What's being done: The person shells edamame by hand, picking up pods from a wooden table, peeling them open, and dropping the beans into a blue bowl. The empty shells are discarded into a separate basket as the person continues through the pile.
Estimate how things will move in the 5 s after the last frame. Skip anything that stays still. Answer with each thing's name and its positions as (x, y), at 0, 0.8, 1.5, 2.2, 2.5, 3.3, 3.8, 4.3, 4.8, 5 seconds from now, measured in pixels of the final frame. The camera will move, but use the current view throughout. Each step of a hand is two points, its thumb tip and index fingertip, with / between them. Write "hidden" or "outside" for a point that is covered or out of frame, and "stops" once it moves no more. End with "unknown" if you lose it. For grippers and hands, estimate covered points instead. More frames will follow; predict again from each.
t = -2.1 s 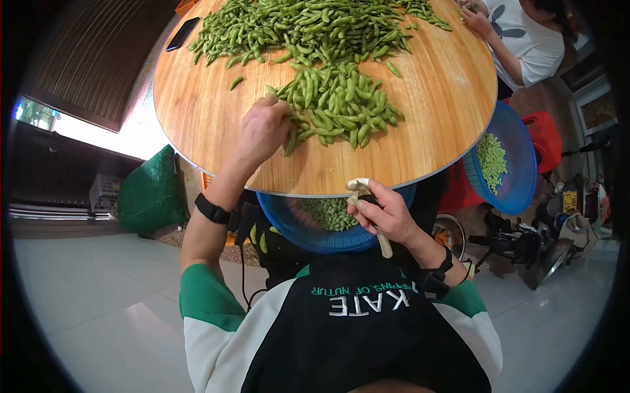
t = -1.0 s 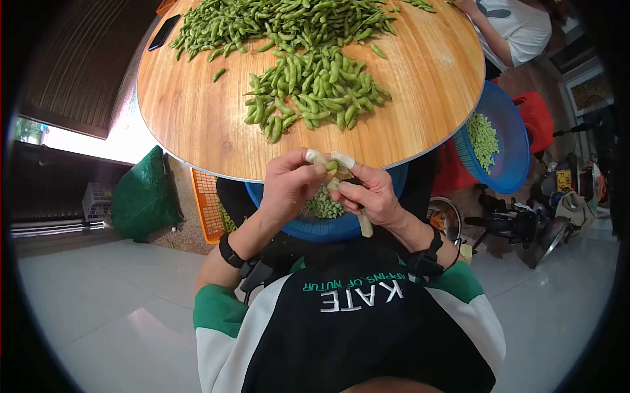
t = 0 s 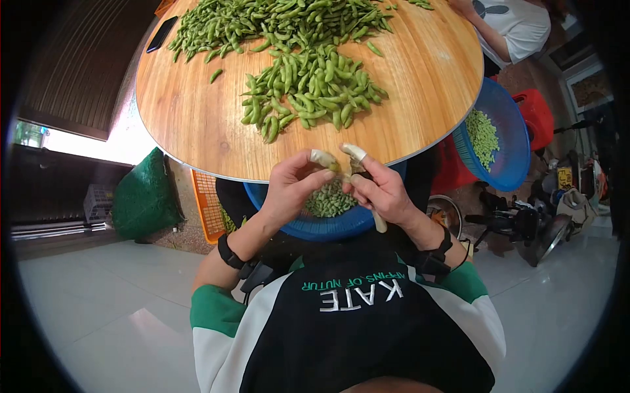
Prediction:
small white-handled knife: (370, 202) (366, 208) (361, 202) (360, 208) (366, 208) (361, 212) (369, 211) (366, 213) (372, 206) (371, 207)
green edamame pod: hidden hidden hidden (272, 128) (273, 129) (327, 163) (336, 172) (338, 169) (340, 186) (338, 189)
left hand: (328, 171)/(331, 161) (329, 175)/(332, 163) (329, 180)/(329, 179) (271, 150)/(265, 145) (271, 135)/(261, 128) (315, 171)/(318, 161) (323, 173)/(330, 166) (325, 174)/(323, 169) (333, 187)/(334, 186) (334, 195)/(337, 183)
right hand: (354, 179)/(342, 156) (349, 189)/(334, 162) (339, 204)/(333, 174) (341, 194)/(330, 178) (351, 186)/(336, 169) (344, 186)/(323, 162) (351, 187)/(328, 171) (352, 184)/(332, 167) (351, 182)/(349, 173) (347, 189)/(347, 182)

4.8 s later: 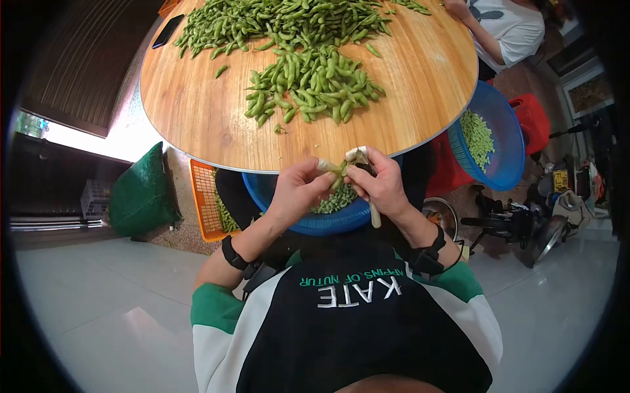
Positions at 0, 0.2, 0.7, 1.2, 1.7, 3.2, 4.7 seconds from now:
small white-handled knife: (370, 195) (369, 196) (361, 188) (366, 205) (367, 208) (354, 189) (372, 199)
green edamame pod: (339, 174) (337, 178) (333, 181) (334, 171) (334, 171) (191, 179) hidden
left hand: (332, 175)/(333, 176) (333, 184)/(336, 173) (341, 186)/(339, 178) (334, 177)/(335, 178) (334, 175)/(334, 176) (183, 184)/(190, 168) (325, 154)/(332, 150)
right hand: (350, 170)/(347, 163) (345, 177)/(346, 171) (341, 186)/(345, 176) (351, 179)/(337, 162) (351, 182)/(334, 166) (343, 198)/(337, 177) (356, 171)/(336, 153)

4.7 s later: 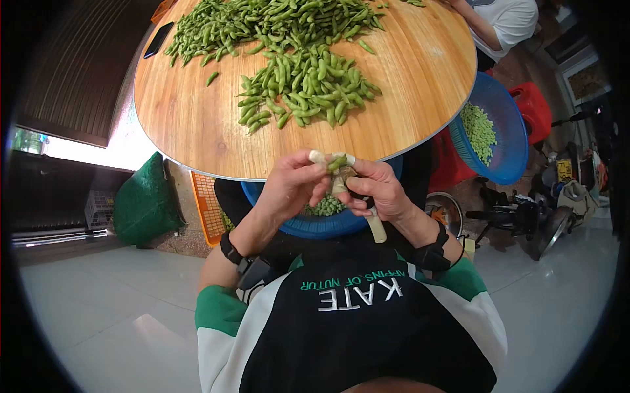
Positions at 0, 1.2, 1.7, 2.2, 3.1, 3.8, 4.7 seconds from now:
green edamame pod: (337, 163) (330, 169) (338, 176) (224, 184) hidden hidden hidden
green edamame pod: hidden hidden hidden hidden hidden (273, 139) (325, 164)
left hand: (319, 162)/(327, 157) (329, 171)/(333, 163) (333, 185)/(339, 171) (231, 194)/(228, 188) (282, 185)/(282, 176) (280, 146)/(271, 148) (321, 173)/(322, 160)
right hand: (352, 178)/(331, 159) (348, 188)/(331, 168) (355, 189)/(339, 173) (351, 177)/(336, 153) (342, 177)/(328, 161) stops

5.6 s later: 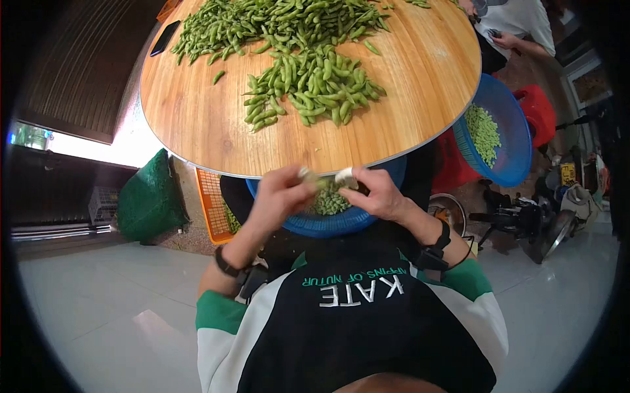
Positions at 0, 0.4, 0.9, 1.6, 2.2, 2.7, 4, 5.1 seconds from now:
small white-handled knife: (361, 189) (377, 197) (385, 189) (368, 200) (374, 203) (374, 203) (352, 194) (358, 200)
green edamame pod: hidden hidden (350, 111) (339, 152) (343, 155) (341, 160) hidden hidden
left hand: (314, 186)/(313, 188) (325, 137)/(323, 128) (347, 122)/(343, 126) (329, 158)/(333, 161) (335, 170)/(331, 157) (328, 155)/(336, 167) (281, 207)/(283, 199) (299, 146)/(298, 147)
right hand: (343, 197)/(341, 178) (355, 187)/(347, 167) (377, 160)/(365, 143) (353, 171)/(337, 149) (359, 163)/(338, 152) (360, 173)/(342, 155) (343, 196)/(343, 182) (344, 172)/(329, 152)

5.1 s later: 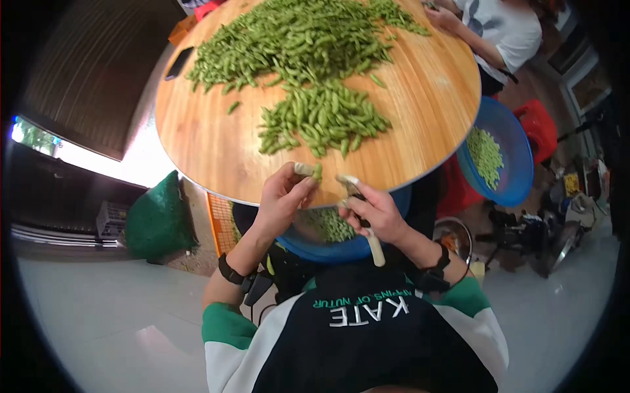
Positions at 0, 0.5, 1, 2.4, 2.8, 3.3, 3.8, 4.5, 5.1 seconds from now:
green edamame pod: (317, 172) (344, 184) (347, 191) (336, 227) hidden hidden hidden hidden hidden
green edamame pod: hidden hidden hidden hidden hidden hidden (339, 183) (343, 194) (352, 196)
left hand: (312, 178)/(310, 178) (335, 189)/(338, 182) (334, 193)/(346, 190) (327, 233)/(325, 230) (242, 190)/(239, 181) (276, 151)/(275, 146) (331, 186)/(333, 185) (336, 196)/(341, 191) (341, 187)/(345, 183)
right hand: (353, 202)/(339, 183) (358, 203)/(341, 183) (361, 205)/(344, 191) (347, 218)/(348, 205) (346, 227)/(343, 216) (353, 206)/(344, 185) (351, 206)/(340, 181) (355, 212)/(343, 188) (358, 211)/(352, 187)

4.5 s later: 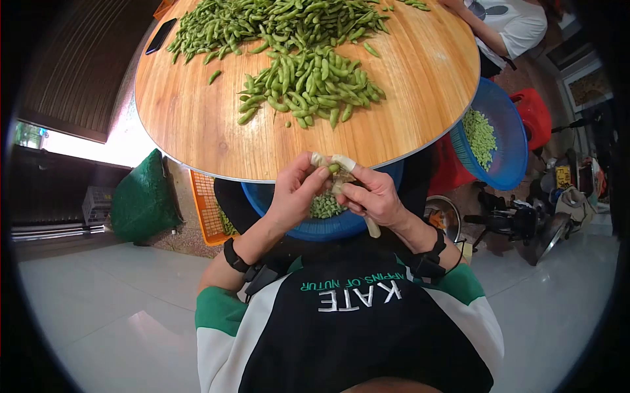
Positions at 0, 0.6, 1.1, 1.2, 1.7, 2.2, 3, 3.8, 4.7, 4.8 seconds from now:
small white-handled knife: (363, 209) (366, 197) (364, 209) (365, 205) (368, 213) (363, 212) (375, 198) (363, 193) (363, 204) (363, 205)
green edamame pod: (333, 168) (342, 170) (341, 165) (337, 168) (335, 169) (337, 174) (236, 169) hidden hidden hidden
green edamame pod: (247, 116) (247, 116) (247, 116) (247, 116) (247, 116) (247, 116) (247, 116) (243, 114) (328, 159) (328, 161)
left hand: (324, 170)/(330, 165) (330, 160)/(335, 156) (332, 173)/(334, 160) (330, 174)/(332, 160) (330, 176)/(332, 172) (329, 179)/(333, 175) (234, 172)/(232, 164) (248, 119)/(241, 120) (321, 168)/(321, 154) (321, 168)/(321, 157)
right hand: (346, 188)/(332, 161) (348, 187)/(342, 161) (348, 187)/(334, 169) (346, 195)/(336, 170) (352, 189)/(337, 162) (347, 191)/(332, 166) (357, 182)/(350, 164) (352, 168)/(339, 148) (346, 179)/(326, 155) (347, 182)/(326, 157)

